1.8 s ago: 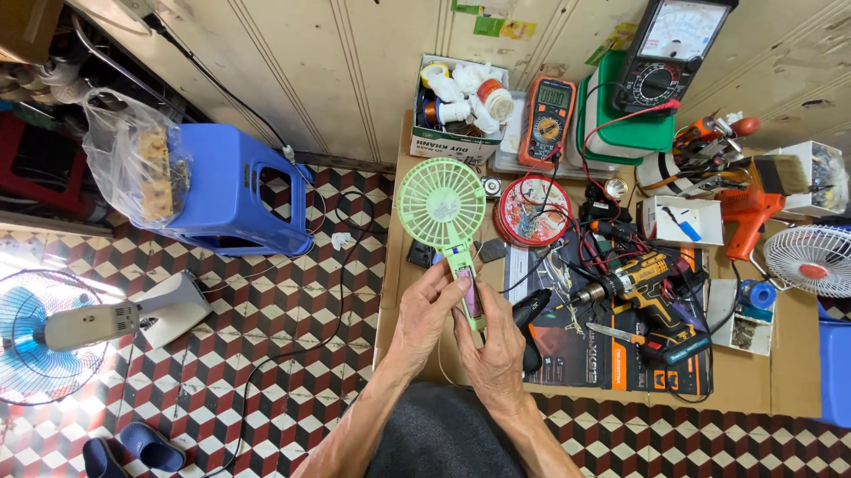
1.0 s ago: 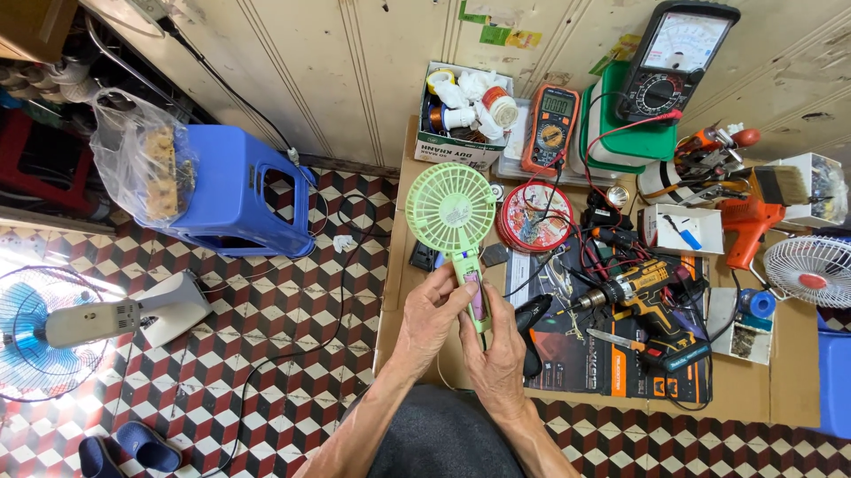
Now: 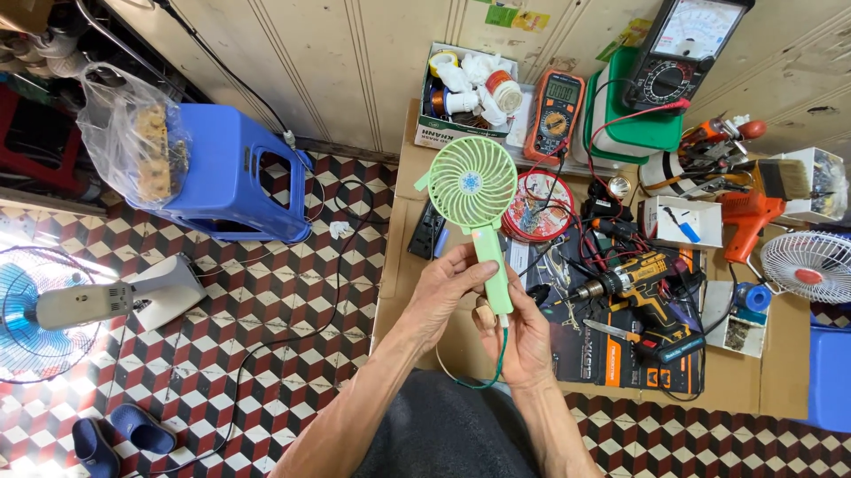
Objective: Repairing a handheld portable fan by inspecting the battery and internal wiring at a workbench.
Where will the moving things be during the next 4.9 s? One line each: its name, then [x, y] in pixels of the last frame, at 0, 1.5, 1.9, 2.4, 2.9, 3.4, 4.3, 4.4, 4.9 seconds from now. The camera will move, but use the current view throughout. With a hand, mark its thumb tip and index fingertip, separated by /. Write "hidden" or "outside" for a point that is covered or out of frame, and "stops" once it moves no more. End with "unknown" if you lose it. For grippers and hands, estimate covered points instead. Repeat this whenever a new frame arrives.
left hand: [489, 268]/[494, 251] [476, 268]/[477, 253] stops
right hand: [515, 286]/[501, 260] [480, 256]/[473, 241] stops

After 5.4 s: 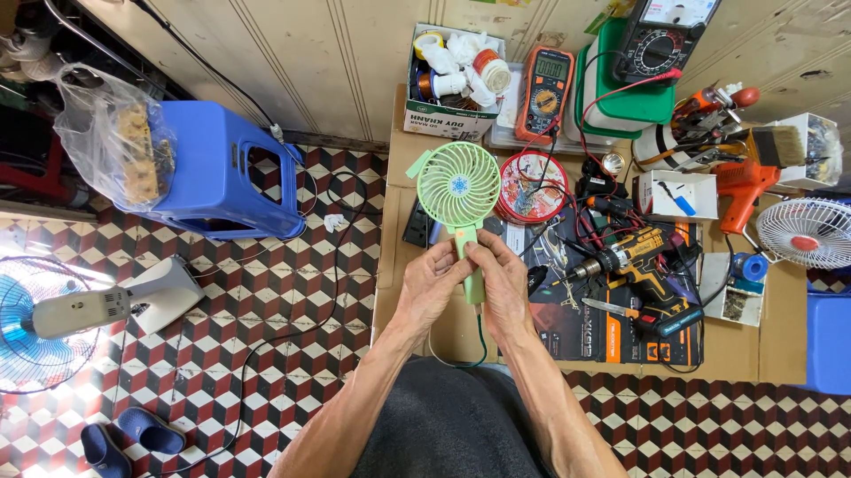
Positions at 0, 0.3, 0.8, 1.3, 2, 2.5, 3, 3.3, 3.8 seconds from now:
left hand: [471, 260]/[471, 243] [470, 260]/[470, 243] [470, 261]/[470, 243] [473, 260]/[473, 243] [475, 261]/[473, 243] [476, 261]/[474, 243] [475, 260]/[471, 244] [465, 253]/[448, 240] [461, 257]/[454, 242]

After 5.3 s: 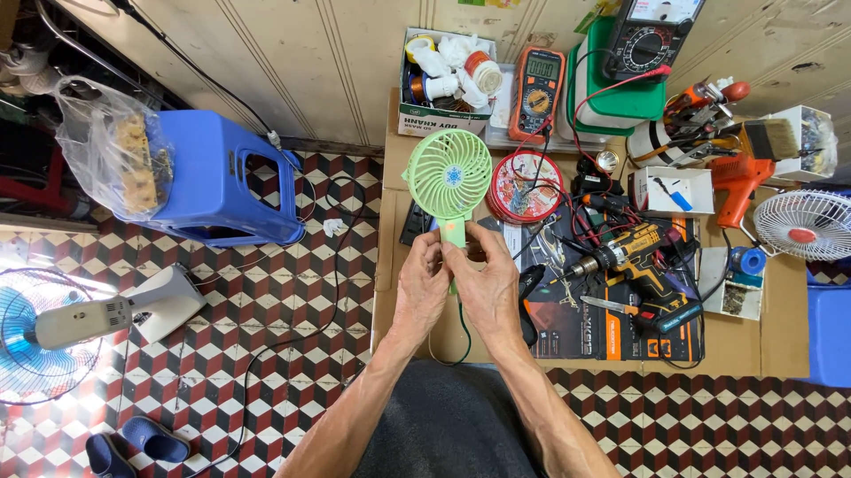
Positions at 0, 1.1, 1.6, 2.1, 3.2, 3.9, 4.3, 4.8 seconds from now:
light green handheld fan: [451, 204] [529, 197] [516, 194] [507, 199] [502, 203] [496, 210] [489, 210] [472, 221]
pink cylindrical battery: hidden [496, 267] [490, 265] [486, 266] [482, 266] [482, 269] [474, 271] [453, 280]
left hand: [454, 255]/[448, 235] [489, 273]/[501, 254] [484, 274]/[492, 249] [481, 265]/[490, 257] [486, 268]/[487, 253] [486, 266]/[489, 257] [476, 265]/[478, 260] [447, 265]/[463, 263]
right hand: [449, 249]/[460, 227] [528, 244]/[498, 221] [521, 240]/[490, 219] [500, 240]/[480, 226] [500, 242]/[477, 228] [500, 240]/[474, 232] [488, 242]/[468, 231] [464, 248]/[451, 239]

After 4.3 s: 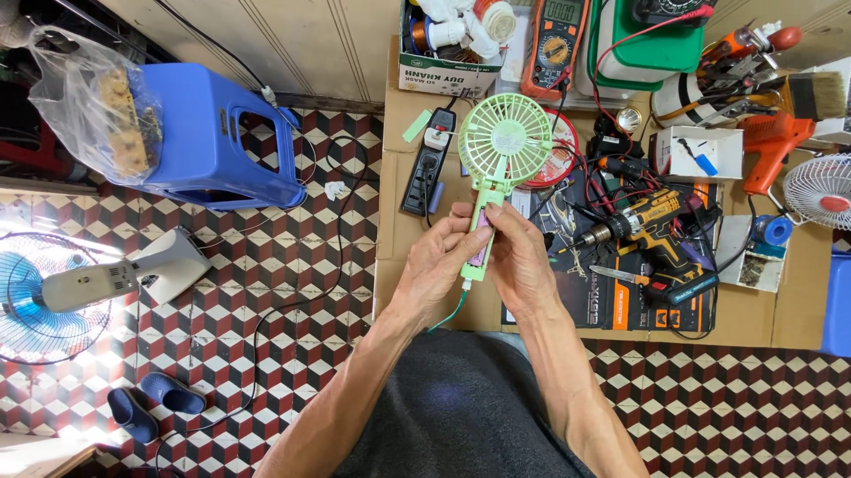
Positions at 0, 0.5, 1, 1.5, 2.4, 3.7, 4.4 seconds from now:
light green handheld fan: [499, 173] [480, 184] [493, 172] [481, 173] [455, 166] [448, 175] [455, 191]
pink cylindrical battery: [480, 239] [458, 248] [465, 241] [461, 244] [448, 230] [467, 219] [504, 219]
left hand: [482, 233]/[485, 227] [452, 232]/[469, 229] [461, 235]/[470, 221] [458, 238]/[465, 223] [436, 220]/[445, 201] [441, 213]/[449, 203] [435, 205]/[459, 208]
right hand: [495, 208]/[475, 196] [470, 214]/[457, 203] [478, 215]/[455, 199] [482, 223]/[453, 200] [453, 231]/[457, 202] [476, 216]/[492, 192] [518, 202]/[510, 192]

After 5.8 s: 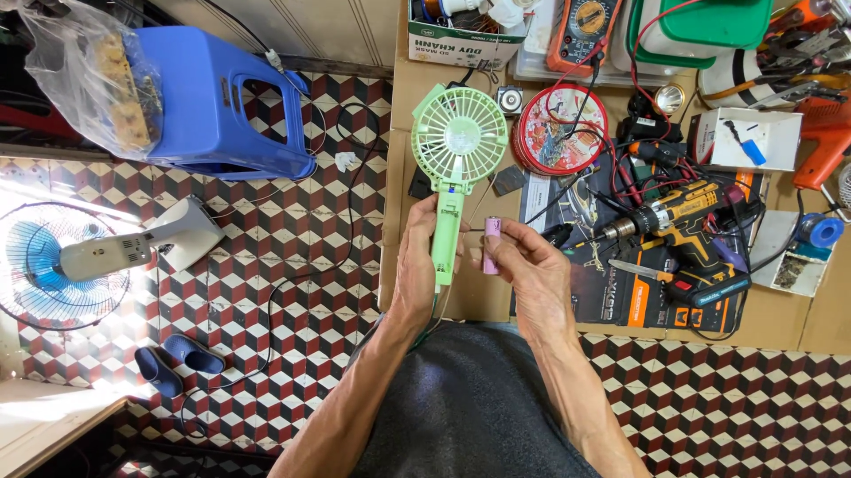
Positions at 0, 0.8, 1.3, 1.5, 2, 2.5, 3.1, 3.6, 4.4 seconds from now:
light green handheld fan: [455, 173] [462, 177] [465, 179] [465, 180] [465, 185] [470, 189] stops
pink cylindrical battery: [491, 246] [461, 242] [456, 244] [456, 243] [454, 248] [456, 253] stops
left hand: [430, 213]/[450, 198] [435, 218]/[453, 199] [437, 220]/[454, 201] [439, 220]/[456, 204] [441, 220]/[457, 210] [446, 223]/[460, 211] [451, 223]/[464, 213] [448, 224]/[460, 215] [449, 231]/[459, 212]
right hand: [496, 240]/[494, 223] [462, 239]/[473, 213] [463, 236]/[468, 209] [463, 230]/[465, 211] [466, 229]/[463, 217] [466, 225]/[473, 219] [475, 224]/[475, 220] [469, 231]/[471, 223] [467, 255]/[471, 228]

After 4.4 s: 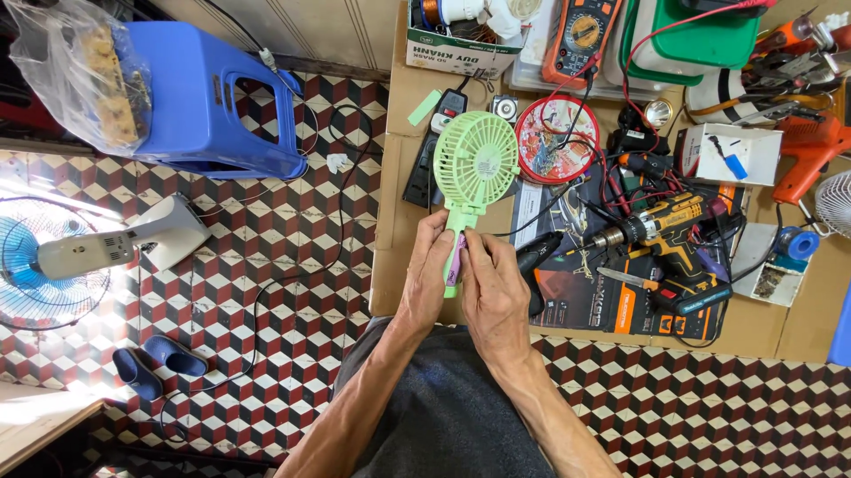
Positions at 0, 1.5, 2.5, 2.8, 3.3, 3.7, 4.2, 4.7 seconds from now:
light green handheld fan: [469, 190] [464, 196] [454, 205] [455, 213] [474, 214] [466, 214] [462, 209] [460, 201]
pink cylindrical battery: [456, 259] [454, 267] [474, 273] [480, 279] [489, 283] [481, 281] [477, 276] [476, 264]
left hand: [444, 234]/[454, 215] [450, 243]/[453, 225] [463, 258]/[478, 230] [471, 260]/[492, 245] [485, 278]/[489, 238] [476, 276]/[478, 242] [473, 256]/[480, 226] [472, 240]/[477, 218]
right hand: [463, 258]/[467, 231] [476, 271]/[468, 241] [474, 282]/[466, 258] [478, 286]/[467, 273] [493, 284]/[473, 272] [484, 282]/[464, 274] [480, 270]/[463, 270] [490, 261]/[466, 265]

